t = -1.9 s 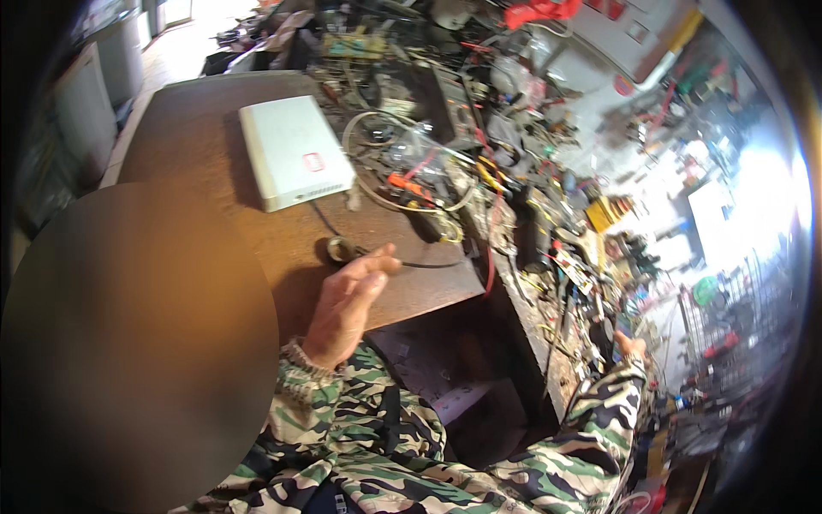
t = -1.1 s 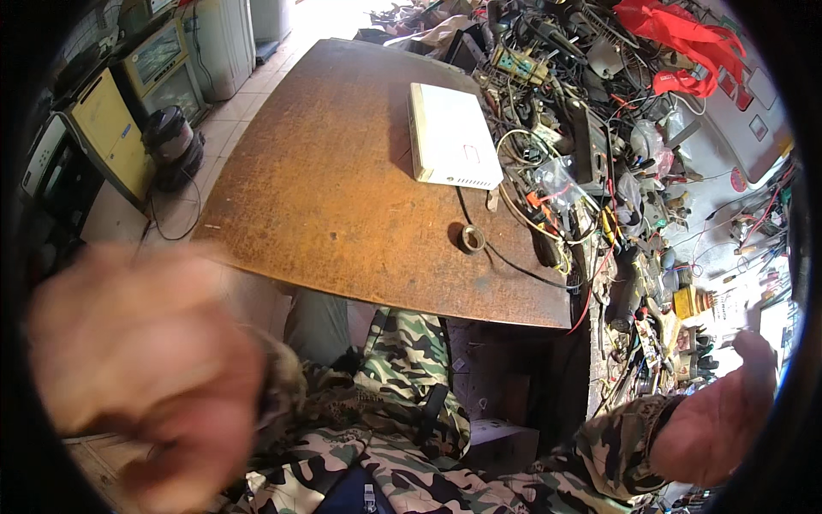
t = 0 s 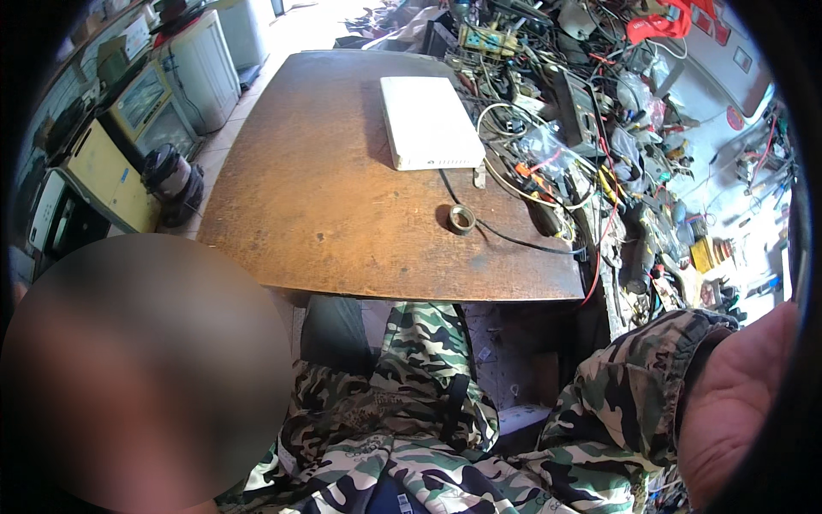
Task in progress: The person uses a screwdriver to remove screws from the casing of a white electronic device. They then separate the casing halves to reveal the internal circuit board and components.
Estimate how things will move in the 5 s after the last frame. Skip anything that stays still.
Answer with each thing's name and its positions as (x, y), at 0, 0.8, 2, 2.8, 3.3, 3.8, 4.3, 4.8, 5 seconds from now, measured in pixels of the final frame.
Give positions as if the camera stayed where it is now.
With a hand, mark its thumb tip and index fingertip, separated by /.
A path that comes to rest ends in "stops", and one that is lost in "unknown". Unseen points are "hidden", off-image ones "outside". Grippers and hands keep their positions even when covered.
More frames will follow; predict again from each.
left hand: (269, 417)/(285, 393) (148, 350)/(128, 283) (393, 138)/(372, 145) (399, 150)/(376, 149) (396, 150)/(374, 150) (397, 152)/(376, 150) (369, 146)/(363, 145) (367, 150)/(361, 146) (383, 149)/(369, 148)
right hand: (637, 453)/(703, 406) (673, 451)/(746, 362) (469, 135)/(480, 156) (472, 136)/(480, 162) (471, 136)/(477, 159) (473, 137)/(480, 161) (456, 136)/(460, 161) (459, 135)/(465, 162) (469, 135)/(474, 163)

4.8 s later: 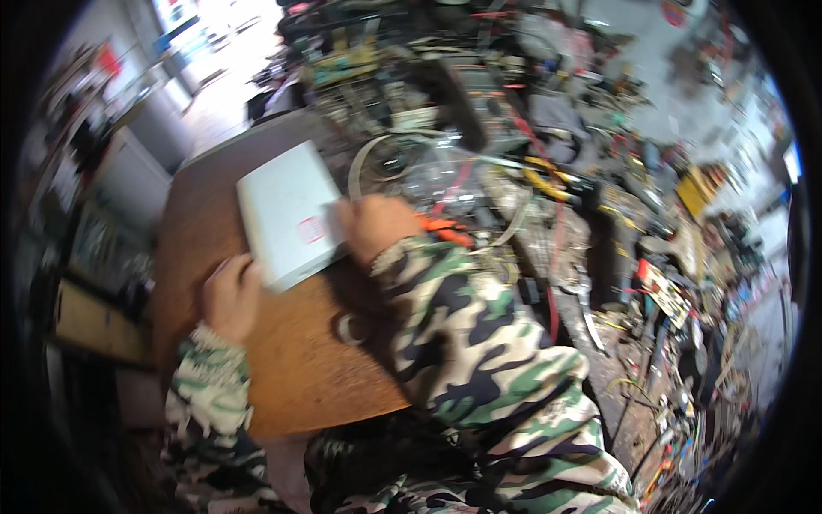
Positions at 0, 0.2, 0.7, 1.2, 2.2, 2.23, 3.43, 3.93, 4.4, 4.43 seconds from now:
white electronic device with power cord: (292, 216) (292, 216) (292, 216) (292, 216) (297, 214) (293, 215) (225, 205) (245, 213) (264, 229) (264, 229)
small roll of tape: (351, 329) (351, 329) (351, 329) (265, 267) (211, 252) (211, 252) hidden hidden hidden hidden
left hand: (254, 267)/(251, 261) (264, 263)/(257, 261) (372, 353)/(333, 298) (281, 278)/(261, 253) (281, 257)/(267, 248) (278, 257)/(266, 249) (161, 243)/(187, 226) (171, 246)/(193, 234) (183, 249)/(220, 243) (183, 248)/(220, 243)
right hand: (337, 204)/(363, 224) (349, 198)/(374, 220) (350, 196)/(375, 215) (348, 196)/(372, 214) (340, 209)/(375, 219) (338, 210)/(373, 220) (310, 241)/(316, 239) (296, 247)/(299, 249) (281, 270)/(284, 248) (281, 271)/(283, 248)

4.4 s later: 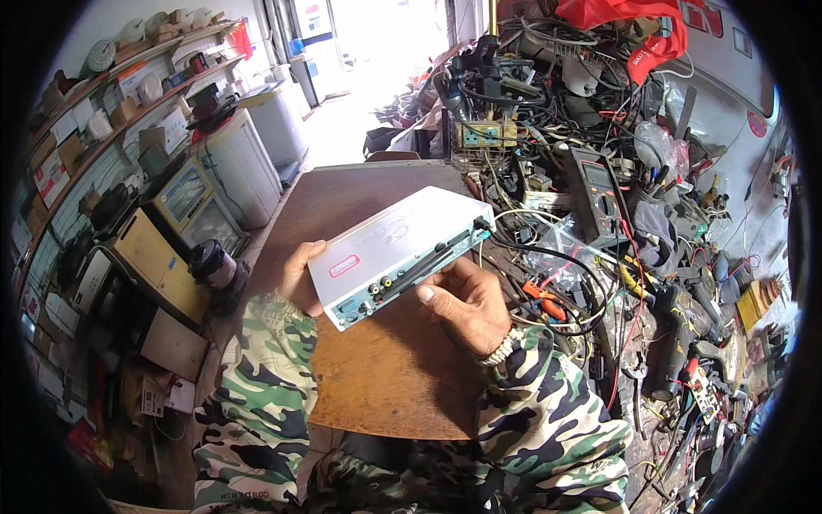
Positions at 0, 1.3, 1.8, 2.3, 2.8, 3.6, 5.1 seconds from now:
white electronic device with power cord: (401, 253) (411, 254) (409, 255) (409, 255) (408, 256) (407, 254) (346, 332)
left hand: (318, 240)/(353, 250) (327, 240)/(359, 246) (328, 241)/(357, 248) (327, 241)/(357, 249) (328, 241)/(357, 249) (329, 240)/(361, 248) (281, 306)/(310, 296)
right hand: (419, 291)/(421, 273) (422, 299)/(432, 283) (421, 299)/(430, 284) (421, 298)/(430, 283) (421, 298)/(431, 284) (423, 291)/(427, 278) (398, 447)/(404, 420)

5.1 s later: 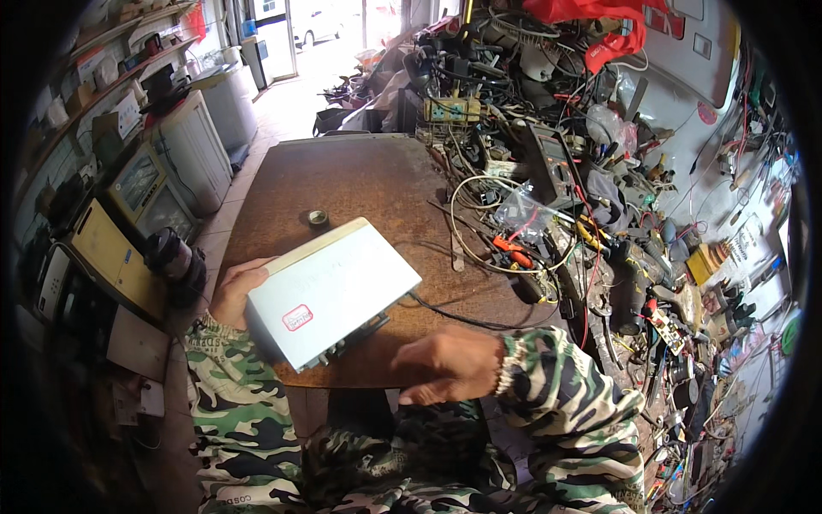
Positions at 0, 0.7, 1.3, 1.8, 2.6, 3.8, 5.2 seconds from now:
white electronic device with power cord: (333, 293) (325, 314) (326, 287) (326, 287) (348, 286) (349, 252) (350, 257)
red and black handled screwdriver: hidden hidden hidden hidden (685, 217) (458, 219) (467, 221)
left hand: (266, 270)/(292, 261) (281, 277)/(282, 271) (271, 271)/(274, 261) (273, 276)/(273, 256) (309, 343)/(308, 273) (353, 312)/(374, 213) (351, 326)/(370, 214)
right hand: (407, 398)/(404, 372) (317, 217)/(315, 209) (437, 219)/(433, 206) (672, 325)/(675, 313) (702, 204)/(695, 202) (480, 198)/(479, 200) (488, 204)/(495, 201)

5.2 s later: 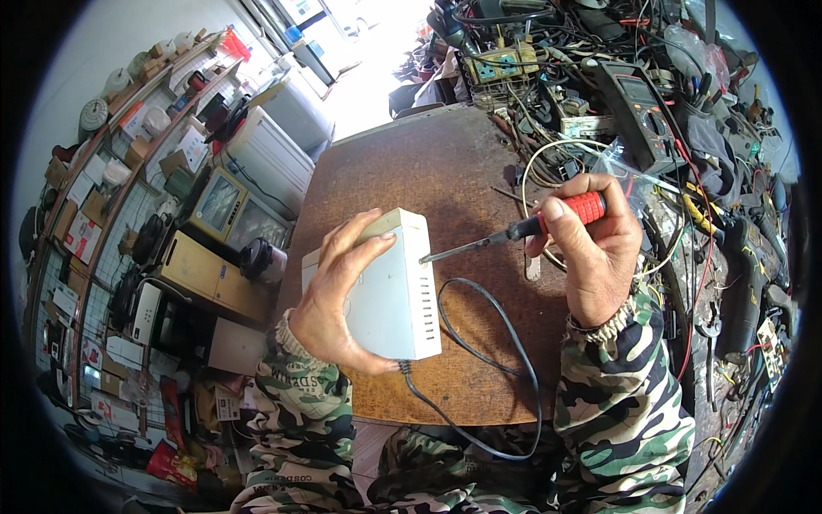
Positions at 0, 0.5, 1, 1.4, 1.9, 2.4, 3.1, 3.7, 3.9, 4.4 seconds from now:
white electronic device with power cord: (381, 288) (381, 289) (377, 289) (376, 289) (376, 290) (377, 292) (377, 289) (375, 281) (373, 279) (366, 266)
red and black handled screwdriver: (520, 230) (512, 240) (509, 242) (509, 246) (508, 244) (512, 248) (508, 242) (520, 225) (524, 226) (509, 250)
right hand: (546, 202)/(559, 192) (530, 215)/(544, 225) (535, 221)/(540, 232) (529, 232)/(538, 234) (531, 229)/(531, 230) (533, 232)/(534, 231) (530, 225)/(532, 227) (533, 219)/(539, 219) (541, 206)/(547, 221) (524, 220)/(535, 243)

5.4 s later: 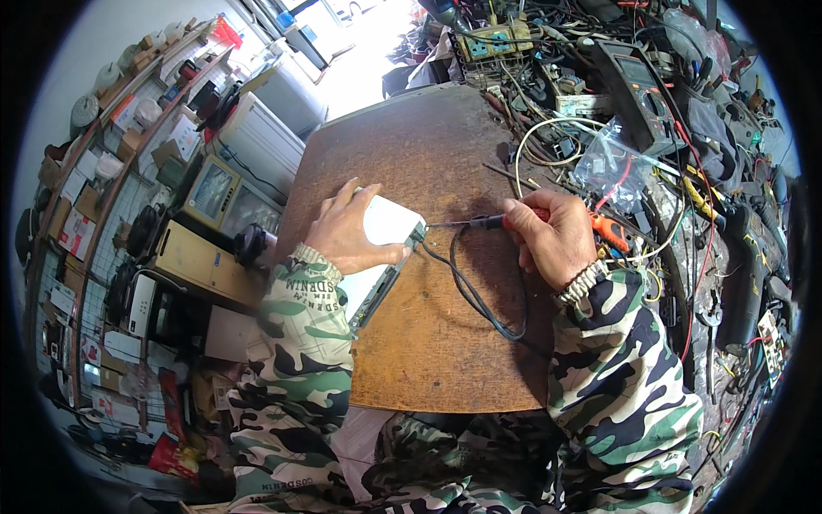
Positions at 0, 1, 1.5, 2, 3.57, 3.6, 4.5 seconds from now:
white electronic device with power cord: (369, 256) (370, 252) (368, 253) (375, 248) (381, 248) (380, 249) (402, 237)
red and black handled screwdriver: (489, 222) (492, 223) (490, 230) (483, 242) (490, 227) (490, 226) (501, 219)
left hand: (397, 254)/(369, 187) (396, 251)/(366, 188) (397, 250)/(367, 186) (398, 247)/(368, 188) (403, 244)/(373, 185) (403, 244)/(373, 185) (416, 244)/(380, 186)
right hand: (508, 202)/(512, 224) (505, 209)/(509, 223) (502, 219)/(507, 250) (492, 264)/(501, 258) (501, 233)/(509, 223) (502, 233)/(508, 222) (518, 214)/(522, 206)

